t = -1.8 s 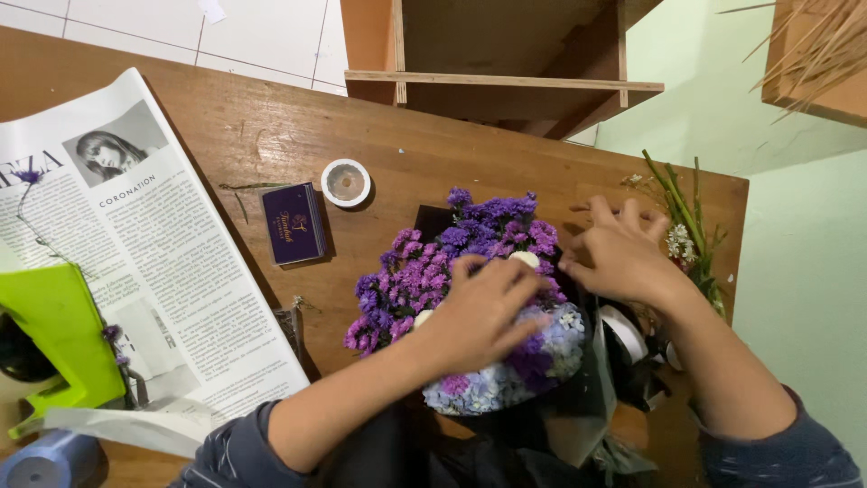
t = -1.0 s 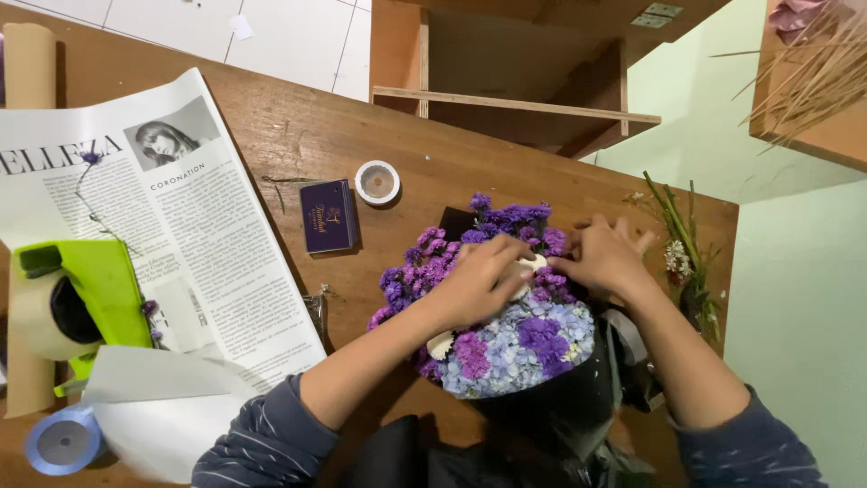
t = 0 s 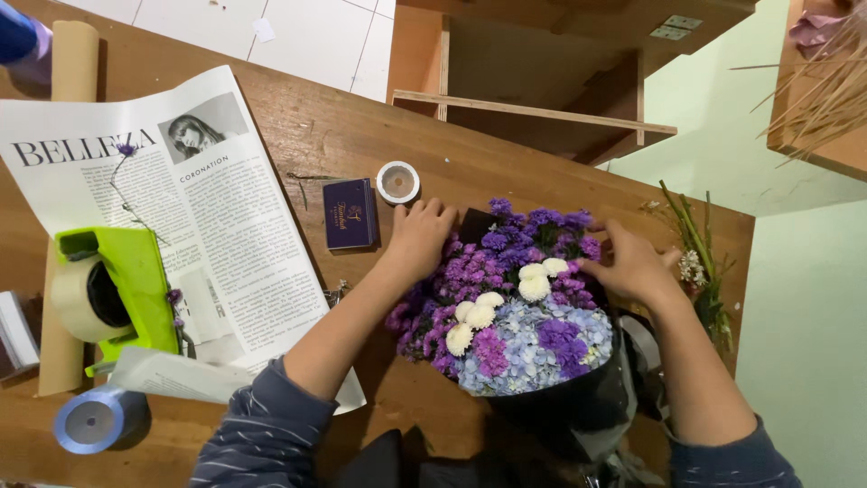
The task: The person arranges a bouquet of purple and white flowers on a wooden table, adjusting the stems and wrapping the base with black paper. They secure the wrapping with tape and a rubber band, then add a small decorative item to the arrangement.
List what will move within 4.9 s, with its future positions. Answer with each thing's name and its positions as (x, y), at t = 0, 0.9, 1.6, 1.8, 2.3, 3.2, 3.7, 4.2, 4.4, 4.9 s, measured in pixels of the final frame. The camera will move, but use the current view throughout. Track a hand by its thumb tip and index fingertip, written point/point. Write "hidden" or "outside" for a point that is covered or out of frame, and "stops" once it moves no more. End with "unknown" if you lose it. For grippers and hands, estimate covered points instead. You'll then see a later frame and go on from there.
left hand: (441, 247)/(451, 225) (470, 214)/(464, 203) (438, 284)/(418, 259) (444, 296)/(421, 260) (437, 281)/(426, 259) (423, 297)/(425, 266) (449, 273)/(447, 246) (436, 298)/(438, 274) (453, 282)/(451, 266) (428, 277)/(411, 263)
right hand: (576, 272)/(595, 241) (540, 249)/(536, 238) (512, 201)/(523, 183) (470, 282)/(461, 236) (456, 295)/(449, 257) (475, 287)/(472, 247) (483, 284)/(480, 260) (472, 280)/(465, 250) (471, 287)/(461, 249) (474, 280)/(471, 255)

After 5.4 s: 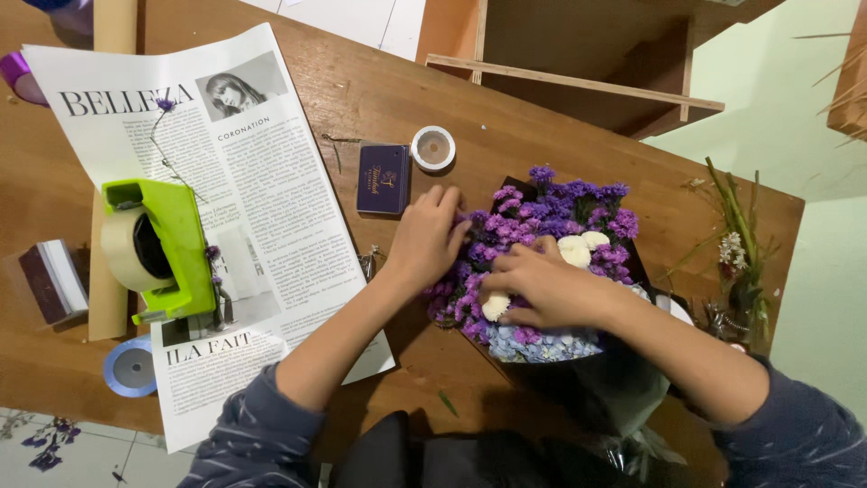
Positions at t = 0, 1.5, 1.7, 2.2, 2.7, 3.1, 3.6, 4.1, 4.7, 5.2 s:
purple and white flower bouquet in black wrap: (572, 342) (590, 358) (587, 355) (577, 344) (566, 261) (584, 252) (573, 261) stops
small white tape roll: (432, 148) (432, 148) (432, 148) (432, 148) (432, 148) (433, 137) (431, 160) (456, 194) (447, 312) (486, 390)
left hand: (468, 235)/(462, 218) (538, 413)/(531, 389) (531, 409)/(522, 398) (503, 399)/(503, 386) (483, 318)/(485, 292) (458, 204)/(447, 167) (422, 193)/(440, 174) (439, 272)/(462, 243) (466, 361)/(468, 333) (490, 449)/(521, 419)
right hand: (506, 328)/(491, 310) (672, 452)/(694, 387) (700, 420)/(731, 379) (585, 470)/(613, 458) (571, 382)/(593, 378) (573, 367)/(607, 362) (681, 424)/(682, 420) (474, 403)/(472, 402) (478, 394)/(481, 391) (509, 427)/(513, 417)

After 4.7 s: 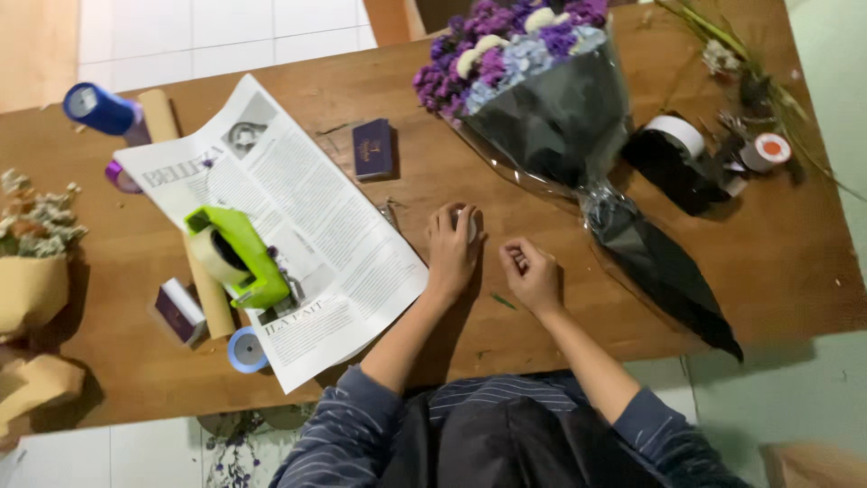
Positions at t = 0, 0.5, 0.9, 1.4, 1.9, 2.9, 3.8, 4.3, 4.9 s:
small white tape roll: (466, 225) (528, 269) (519, 271) (523, 297) (517, 291) (540, 267) (532, 270) stops
left hand: (487, 243)/(474, 214) (533, 297)/(543, 256) (515, 275)/(520, 271) (522, 290)/(525, 295) (515, 291)/(524, 291) (551, 251)/(556, 255) (562, 260)/(564, 261) (563, 268)/(563, 267) (568, 272)/(567, 264)
right hand: (504, 258)/(506, 257) (542, 273)/(543, 266) (537, 281)/(540, 266) (550, 310)/(551, 295) (592, 339)/(582, 323) (657, 308)/(661, 304) (635, 349)/(635, 342) (659, 334)/(647, 331) (670, 329)/(664, 320)

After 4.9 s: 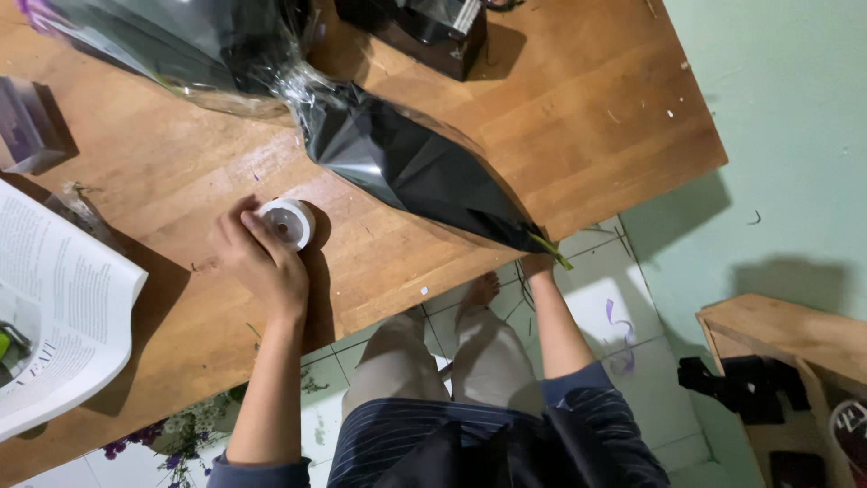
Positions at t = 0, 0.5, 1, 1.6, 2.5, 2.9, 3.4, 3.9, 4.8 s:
small white tape roll: (286, 225) (285, 211) (285, 211) (285, 211) (285, 211) (285, 211) (285, 211) (284, 213) (197, 202)
blue hot glue gun: hidden hidden hidden (525, 266) (500, 286) (546, 319) (601, 241) (529, 70) (511, 71)
left hand: (241, 224)/(252, 209) (509, 305)/(515, 294) (493, 261)/(494, 268) (437, 295)/(439, 303) (452, 310)/(455, 312) (459, 345)/(460, 346) (449, 342)/(455, 342) (300, 254)/(234, 209) (16, 276)/outside
right hand: (530, 229)/(529, 218) (539, 247)/(536, 231) (559, 237)/(549, 231) (515, 284)/(509, 266) (502, 324)/(492, 317) (576, 374)/(552, 359) (625, 331)/(591, 305) (562, 122)/(561, 113) (106, 237)/(104, 198)

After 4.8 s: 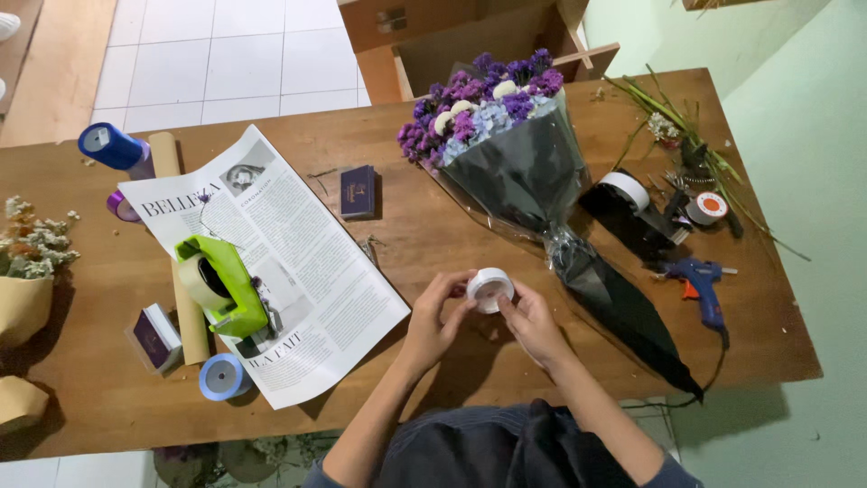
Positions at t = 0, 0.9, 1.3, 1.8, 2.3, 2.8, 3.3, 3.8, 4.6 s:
small white tape roll: (490, 290) (487, 275) (491, 280) (487, 295) (489, 300) (478, 285) (477, 276) (476, 281) (469, 280)
left hand: (481, 310)/(479, 279) (466, 270)/(460, 272) (461, 266)/(462, 263) (466, 300)/(463, 295) (464, 297)/(461, 299) (457, 281)/(456, 284) (465, 281)/(462, 278) (457, 278)/(457, 281) (460, 281)/(454, 270)
right hand: (493, 301)/(487, 278) (482, 282)/(479, 262) (487, 285)/(483, 272) (483, 304)/(476, 284) (489, 308)/(482, 293) (481, 285)/(472, 283) (486, 284)/(484, 272) (490, 286)/(483, 280) (477, 289)/(476, 275)

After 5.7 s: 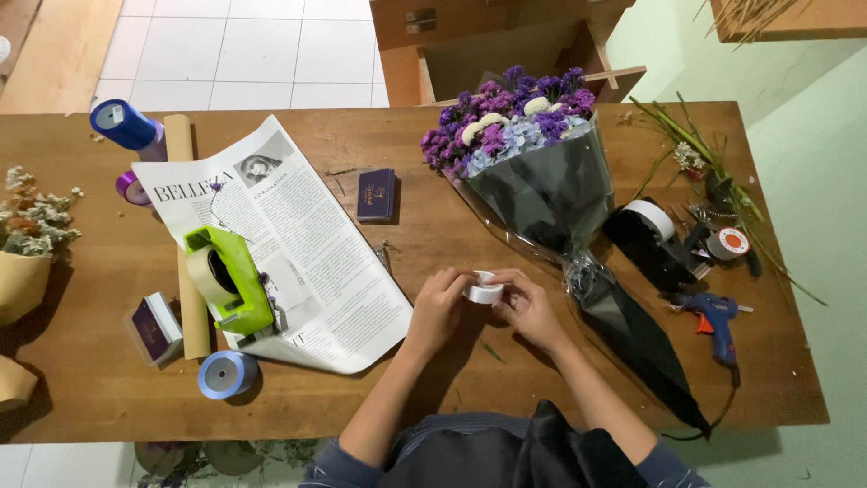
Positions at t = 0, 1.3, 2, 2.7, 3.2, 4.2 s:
small white tape roll: (484, 287) (490, 281) (515, 278) (488, 293) stops
left hand: (471, 308)/(477, 293) (473, 288)/(470, 291) (456, 281)/(467, 288) (482, 295)/(488, 293) (493, 308)/(493, 306) (499, 308)/(495, 310)
right hand: (484, 311)/(487, 290) (487, 309)/(497, 304) (508, 298)/(518, 302) (487, 304)/(488, 302) (491, 306)/(496, 300) (502, 307)/(500, 304)

